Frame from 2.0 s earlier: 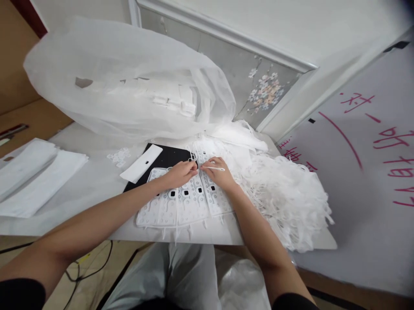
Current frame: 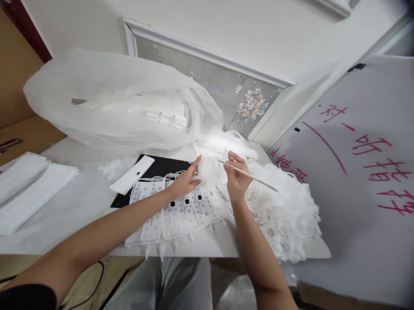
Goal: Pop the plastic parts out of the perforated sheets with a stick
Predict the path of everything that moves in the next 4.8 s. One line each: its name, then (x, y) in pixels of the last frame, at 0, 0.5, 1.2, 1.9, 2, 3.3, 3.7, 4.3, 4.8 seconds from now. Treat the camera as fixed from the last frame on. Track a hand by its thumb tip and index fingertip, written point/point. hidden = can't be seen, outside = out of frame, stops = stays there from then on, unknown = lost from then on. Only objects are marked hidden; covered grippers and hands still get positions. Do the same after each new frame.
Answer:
thin white stick: (251, 177) (222, 168) (221, 175) (215, 182) (224, 175) (215, 167) (206, 174) (201, 177) (203, 172)
left hand: (203, 179)/(200, 156) (198, 179)/(203, 163) (198, 180)/(202, 161) (199, 179)/(197, 153) (198, 180)/(198, 153) (193, 170)/(194, 168) stops
right hand: (226, 164)/(226, 163) (206, 172)/(205, 171) (204, 175)/(202, 173) (206, 174)/(199, 172) (214, 168)/(208, 167) (223, 161)/(222, 162) (213, 163)/(212, 165) stops

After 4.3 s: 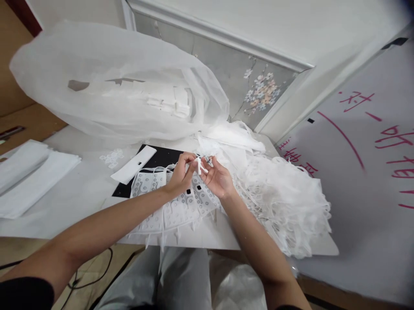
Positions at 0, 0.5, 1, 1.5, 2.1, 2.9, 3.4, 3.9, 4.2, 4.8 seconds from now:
thin white stick: (204, 169) (206, 164) (227, 166) (234, 162) (236, 159) (221, 158) (221, 159) (221, 159) (220, 160) (218, 162)
left hand: (195, 163)/(195, 161) (197, 164)/(197, 159) (200, 166)/(199, 164) (200, 166)/(197, 165) (202, 165)/(199, 165) (144, 150)/(145, 152) (142, 153)/(139, 155) (150, 155)/(136, 155) (150, 158)/(138, 157) (209, 204)/(220, 198)
right hand: (212, 156)/(211, 158) (215, 155)/(213, 158) (216, 171)/(216, 172) (210, 172)/(209, 172) (221, 162)/(219, 161) (215, 159)/(214, 160) (215, 159)/(214, 159) (214, 159)/(214, 160) (213, 160)/(212, 160) (202, 161)/(201, 165)

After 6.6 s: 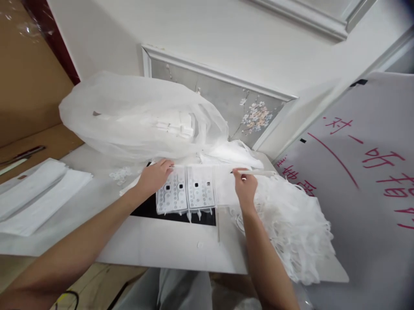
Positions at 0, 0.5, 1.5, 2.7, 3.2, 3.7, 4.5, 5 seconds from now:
thin white stick: (243, 177) (252, 179) (196, 187) (185, 199) (188, 194) (195, 189) (209, 184) (203, 189)
patterned perforated white sheet: (186, 191) (196, 187) (197, 184) (196, 185) (196, 184) stops
left hand: (170, 170)/(172, 168) (180, 189)/(176, 184) (170, 200)/(184, 182) (167, 198)/(182, 182) (168, 197)/(187, 172) (170, 197)/(186, 170) (182, 181)/(183, 170) (181, 188)/(183, 170)
right hand: (236, 170)/(234, 171) (232, 172)/(231, 171) (178, 190)/(178, 194) (173, 197)/(170, 198) (177, 193)/(174, 194) (179, 188)/(177, 196) (191, 183)/(190, 185) (185, 187)/(183, 189)

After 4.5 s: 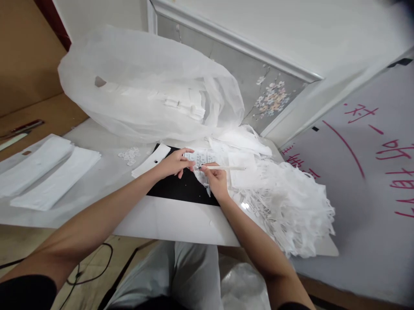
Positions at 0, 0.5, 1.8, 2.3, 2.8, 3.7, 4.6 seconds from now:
thin white stick: (222, 168) (216, 172) (239, 164) (301, 175) (297, 174) (206, 173) (196, 177)
patterned perforated white sheet: (206, 164) (208, 165) (208, 166) (208, 176) (206, 173) (200, 167) (200, 170)
left hand: (195, 164)/(194, 153) (193, 171)/(194, 153) (184, 170)/(191, 156) (171, 172)/(173, 175) unknown
right hand: (204, 166)/(202, 168) (198, 170)/(195, 172) (221, 159)/(217, 162) (284, 159)/(281, 160) (281, 157)/(277, 156) (188, 171)/(186, 172) (184, 175)/(180, 176)

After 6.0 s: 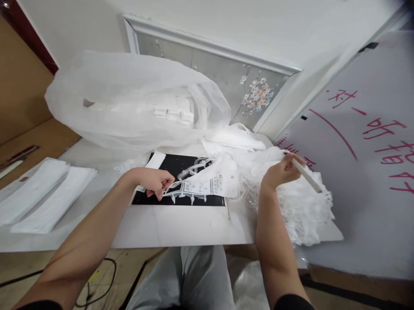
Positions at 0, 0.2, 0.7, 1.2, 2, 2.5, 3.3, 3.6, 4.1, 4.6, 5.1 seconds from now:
thin white stick: (304, 173) (309, 174) (246, 170) (239, 161) (229, 161) (220, 165) (223, 159) (189, 145) (168, 145) (173, 143) (213, 164)
white panel with a hole: hidden hidden (198, 178) (197, 177) (196, 166) (196, 168) (186, 170) (151, 170) stops
left hand: (161, 196)/(164, 185) (173, 189)/(169, 183) (193, 186)/(193, 186) (189, 174)/(193, 181) (183, 167)/(182, 166) (188, 168)/(185, 171) (181, 165)/(170, 175) (148, 165)/(128, 178) (146, 174)/(131, 184) (143, 177)/(130, 180) (151, 161)/(142, 167)
right hand: (297, 155)/(293, 154) (293, 152)/(290, 152) (220, 166)/(219, 164) (222, 159)/(221, 158) (212, 167)/(210, 167) (207, 174)/(206, 175) (206, 165)/(204, 167) (175, 152)/(174, 151) (160, 154)/(158, 153) (162, 153)/(161, 152) (201, 170)/(199, 173)

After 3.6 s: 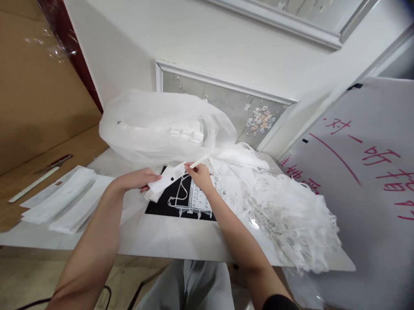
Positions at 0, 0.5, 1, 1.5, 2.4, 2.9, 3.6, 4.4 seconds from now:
thin white stick: (199, 161) (180, 159) (184, 158) (220, 180) (222, 182) (210, 186) (211, 188) (213, 188)
patterned perforated white sheet: (202, 197) (202, 197) (202, 197) (202, 197) (212, 182) (208, 180) stops
left hand: (164, 177)/(147, 188) (159, 185)/(146, 194) (156, 188)/(144, 190) (166, 174)/(157, 179) (196, 192)/(195, 184) (192, 191)/(195, 186) stops
right hand: (186, 167)/(185, 166) (172, 168)/(170, 166) (174, 167)/(173, 166) (209, 184)/(207, 187) (208, 185)/(205, 188) (201, 188)/(199, 191) (200, 190)/(198, 191) (206, 185)/(201, 186)

